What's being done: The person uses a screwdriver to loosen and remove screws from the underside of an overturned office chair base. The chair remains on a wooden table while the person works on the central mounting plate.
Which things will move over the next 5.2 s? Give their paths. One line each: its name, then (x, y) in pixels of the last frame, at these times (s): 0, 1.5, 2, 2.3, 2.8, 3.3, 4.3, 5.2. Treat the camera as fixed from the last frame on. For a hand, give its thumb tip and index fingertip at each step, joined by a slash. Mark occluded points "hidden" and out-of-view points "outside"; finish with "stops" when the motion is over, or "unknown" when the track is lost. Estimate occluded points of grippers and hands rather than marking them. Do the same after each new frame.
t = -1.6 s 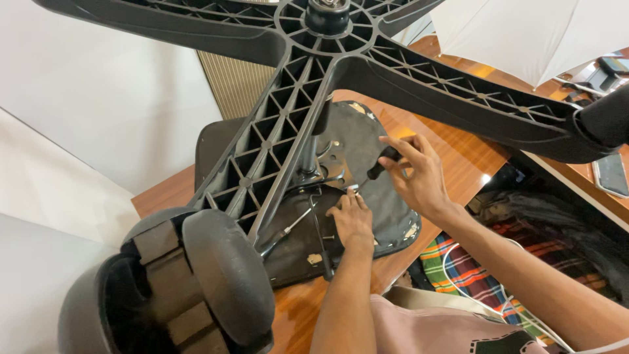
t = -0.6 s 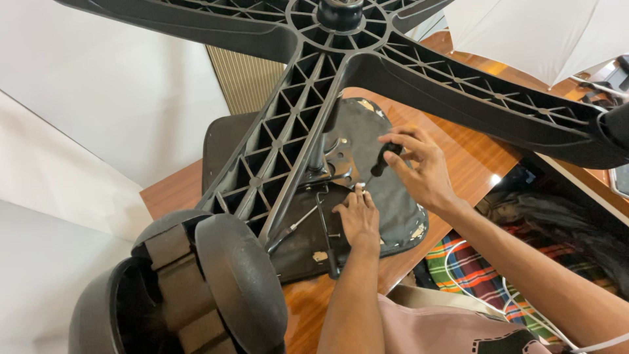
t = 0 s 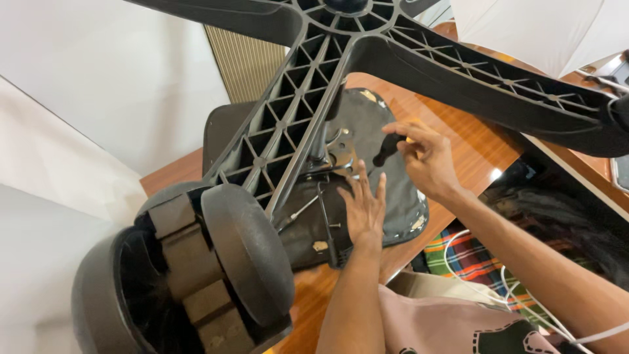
left hand: (370, 202)/(381, 172) (377, 230)/(367, 181) (374, 233)/(366, 183) (375, 236)/(366, 181) (365, 204)/(364, 181) (366, 208)/(364, 183) (366, 207)/(364, 184) (373, 206)/(368, 193)
right hand: (404, 147)/(387, 131) (406, 148)/(393, 131) (409, 143)/(396, 128) (401, 146)/(398, 127) (390, 153)/(386, 134) (387, 151)/(386, 138) (399, 151)/(389, 135) (398, 153)/(393, 130)

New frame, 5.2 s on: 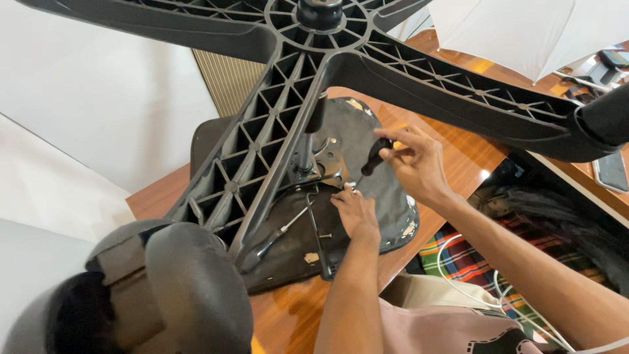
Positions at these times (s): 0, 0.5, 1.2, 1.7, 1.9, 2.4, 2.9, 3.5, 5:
left hand: (364, 208)/(359, 195) (358, 202)/(349, 189) (358, 199)/(350, 184) (356, 205)/(355, 183) stops
right hand: (384, 154)/(378, 132) (383, 150)/(387, 128) (376, 165)/(371, 130) (357, 163)/(368, 124) (357, 172)/(361, 134) (360, 169)/(366, 131) (352, 172)/(360, 133) (359, 169)/(368, 131) (359, 173)/(363, 134)

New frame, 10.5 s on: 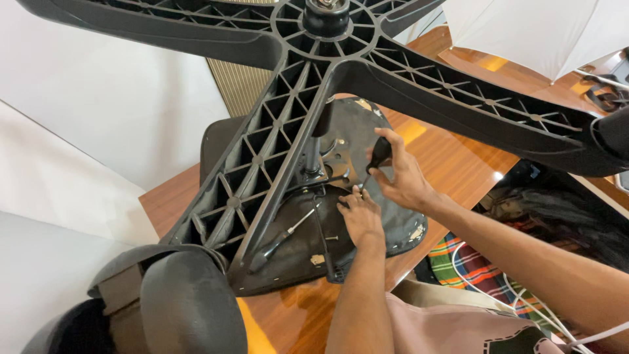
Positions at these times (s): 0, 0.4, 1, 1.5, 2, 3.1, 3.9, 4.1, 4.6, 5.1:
right hand: (371, 171)/(379, 129) (371, 167)/(384, 128) (368, 172)/(383, 131) (370, 172)/(379, 131) (370, 169)/(381, 127) (373, 175)/(368, 137) (371, 174)/(383, 131) (371, 177)/(376, 134) (369, 172)/(382, 132) (367, 172)/(368, 139)

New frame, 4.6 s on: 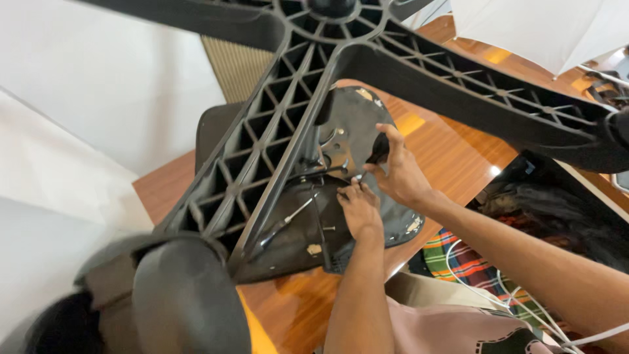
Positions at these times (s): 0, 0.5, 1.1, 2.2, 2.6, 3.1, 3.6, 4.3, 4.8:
black-handled screwdriver: (376, 154) (371, 156) (375, 152) (367, 166) (371, 160) (383, 157) (380, 155) (376, 151) (380, 149)
right hand: (369, 166)/(384, 125) (367, 166)/(369, 132) (365, 165)/(377, 125) (367, 174)/(362, 144) (370, 170)/(369, 136) (382, 170)/(380, 133) (381, 168)/(376, 129) (366, 167)/(378, 121) (367, 164)/(379, 120)

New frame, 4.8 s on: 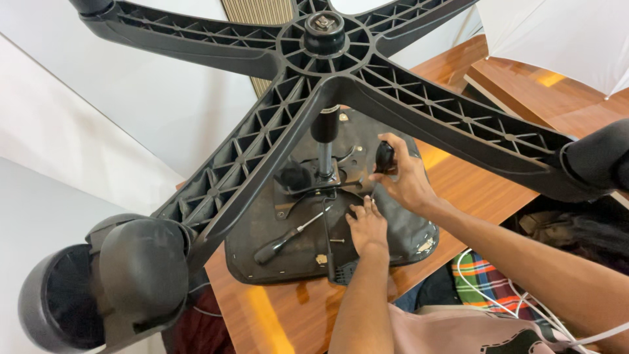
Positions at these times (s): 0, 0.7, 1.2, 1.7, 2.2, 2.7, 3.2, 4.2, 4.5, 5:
black-handled screwdriver: (382, 162) (370, 164) (375, 170) (378, 165) (376, 168) (370, 173) (374, 175) (383, 170) (386, 170) (388, 174)
right hand: (370, 176)/(382, 136) (362, 176)/(366, 136) (380, 182)/(373, 144) (376, 176)/(379, 137) (370, 155)/(373, 139) (375, 169)/(361, 156) (388, 170)/(365, 156) (395, 157)/(384, 146) (398, 156)/(393, 140) (398, 161)/(395, 144)

